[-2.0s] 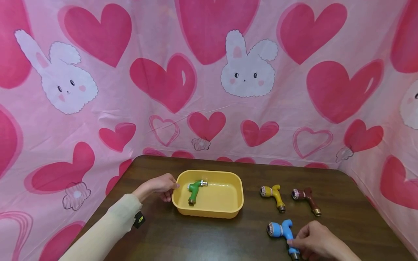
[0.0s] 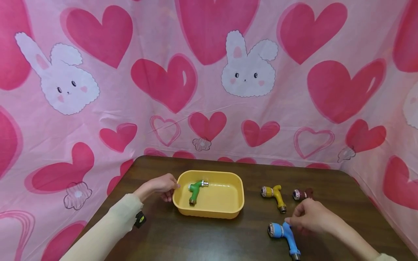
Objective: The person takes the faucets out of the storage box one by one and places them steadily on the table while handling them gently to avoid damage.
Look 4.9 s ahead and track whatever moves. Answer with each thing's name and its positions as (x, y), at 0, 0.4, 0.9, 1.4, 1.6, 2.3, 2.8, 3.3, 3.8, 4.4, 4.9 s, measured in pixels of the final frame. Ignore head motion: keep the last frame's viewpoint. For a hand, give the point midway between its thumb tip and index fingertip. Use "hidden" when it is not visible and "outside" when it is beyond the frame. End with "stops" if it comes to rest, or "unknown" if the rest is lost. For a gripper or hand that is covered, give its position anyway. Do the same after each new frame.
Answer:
right hand: (292, 226) (289, 225) (281, 216) (273, 210) (271, 208) (265, 205) (261, 202) (256, 198) (250, 197) (242, 196) (236, 194)

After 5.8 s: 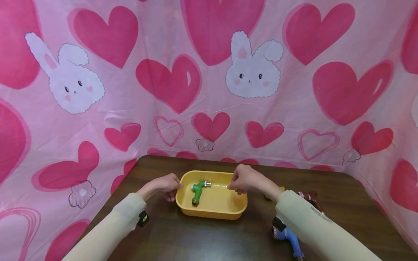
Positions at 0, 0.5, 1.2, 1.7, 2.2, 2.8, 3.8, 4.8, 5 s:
green faucet: (199, 189) (199, 189) (199, 189) (199, 189) (199, 189) (197, 191) (201, 192) (208, 194) (207, 194)
right hand: (229, 190) (225, 188) (217, 190) (210, 193) (201, 195) (197, 194) (204, 197) (212, 199) (210, 202)

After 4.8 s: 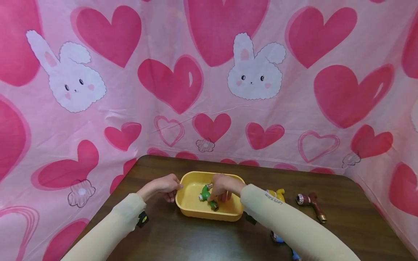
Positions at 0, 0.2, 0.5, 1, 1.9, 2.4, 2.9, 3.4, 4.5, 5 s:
green faucet: (208, 195) (207, 195) (207, 194) (208, 194) (209, 192) (211, 192) (213, 192) (213, 194) (217, 193) (221, 192)
right hand: (212, 200) (210, 203) (209, 204) (210, 204) (213, 201) (213, 199) (217, 200) (216, 202) (220, 201) (224, 200)

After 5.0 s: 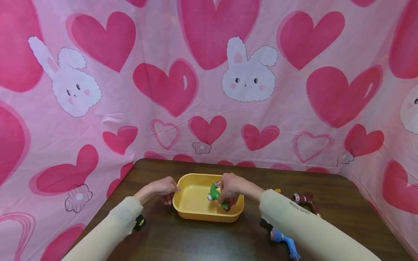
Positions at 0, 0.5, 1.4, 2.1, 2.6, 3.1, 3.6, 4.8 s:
green faucet: (216, 194) (220, 194) (224, 194) (229, 196) (233, 197) (237, 199) (241, 199) (250, 206)
right hand: (219, 203) (224, 203) (228, 203) (234, 206) (239, 208) (243, 210) (248, 211) (257, 218)

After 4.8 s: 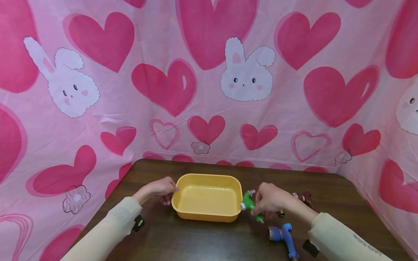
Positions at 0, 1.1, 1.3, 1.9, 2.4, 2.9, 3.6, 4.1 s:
green faucet: (250, 204) (258, 208) (261, 209) (267, 210) (270, 212) (277, 214) (284, 217) (289, 220)
right hand: (257, 216) (266, 221) (268, 222) (276, 223) (279, 224) (285, 227) (293, 231) (297, 235)

